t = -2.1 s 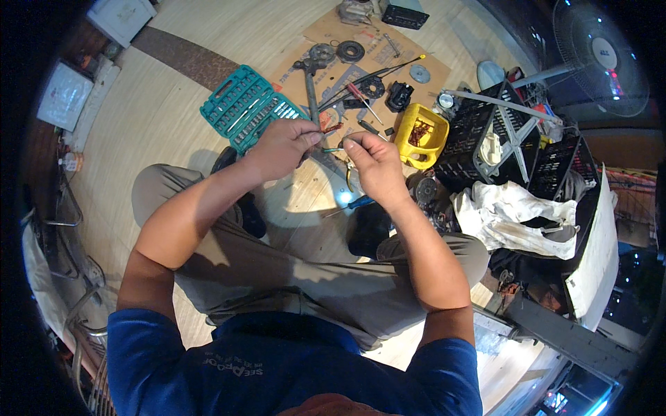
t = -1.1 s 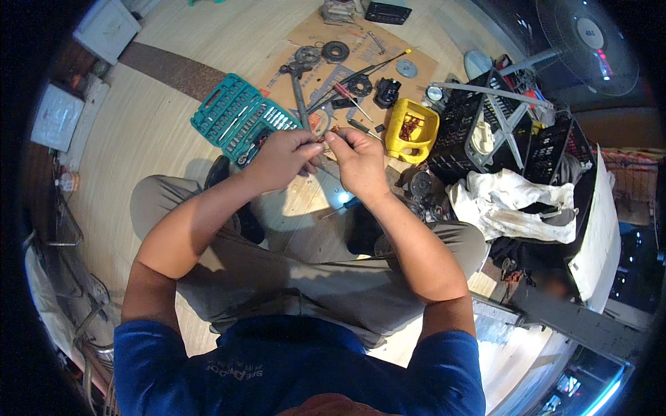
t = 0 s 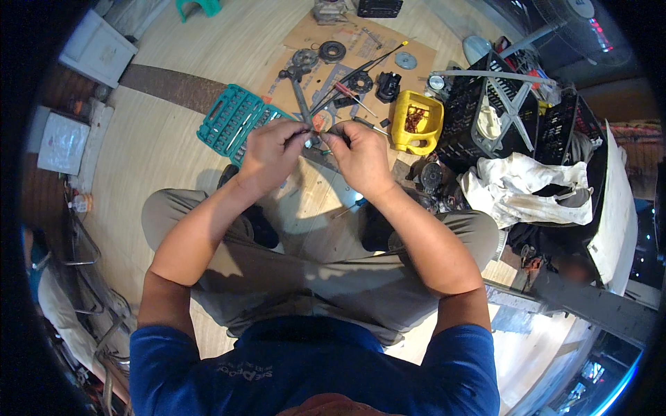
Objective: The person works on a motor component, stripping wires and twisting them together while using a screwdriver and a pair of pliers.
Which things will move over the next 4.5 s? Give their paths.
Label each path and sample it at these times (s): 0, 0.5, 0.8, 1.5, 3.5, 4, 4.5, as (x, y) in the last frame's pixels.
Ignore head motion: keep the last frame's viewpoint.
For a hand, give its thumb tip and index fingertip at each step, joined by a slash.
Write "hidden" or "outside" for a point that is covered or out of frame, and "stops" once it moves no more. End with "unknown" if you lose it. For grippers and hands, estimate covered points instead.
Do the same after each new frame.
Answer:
copper wire bundle: (315, 132) (322, 125) (325, 128) (328, 132) (333, 142) (335, 143) (340, 146)
left hand: (304, 135)/(305, 127) (306, 139)/(306, 133) (309, 144)/(309, 134) (313, 146)/(308, 145) (321, 152)/(312, 155) (324, 156)/(315, 158) (318, 153)/(314, 178)
right hand: (329, 135)/(336, 137) (325, 135)/(321, 140) (324, 138)/(319, 136) (324, 144)/(316, 140) (331, 147)/(331, 147) (333, 145)/(332, 146) (337, 149)/(333, 151)

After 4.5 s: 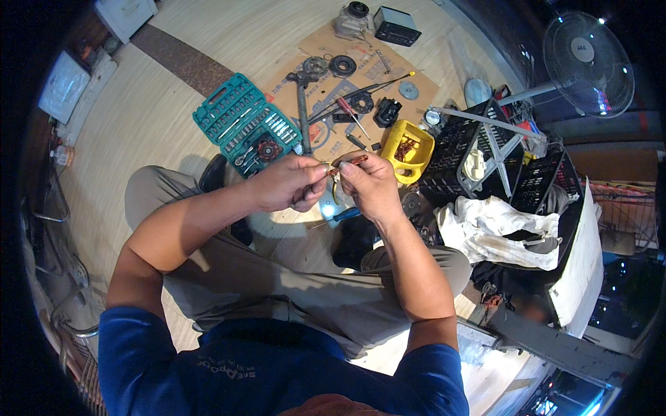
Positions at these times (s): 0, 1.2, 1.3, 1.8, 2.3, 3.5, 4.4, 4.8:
copper wire bundle: (344, 163) (341, 163) (339, 167) (331, 165) stops
left hand: (323, 166)/(314, 188) (324, 171)/(316, 183) (323, 172)/(313, 188) (323, 170)/(323, 174) (325, 177)/(321, 180) (323, 180)/(322, 179) (321, 176)/(319, 178) (323, 174)/(323, 179)

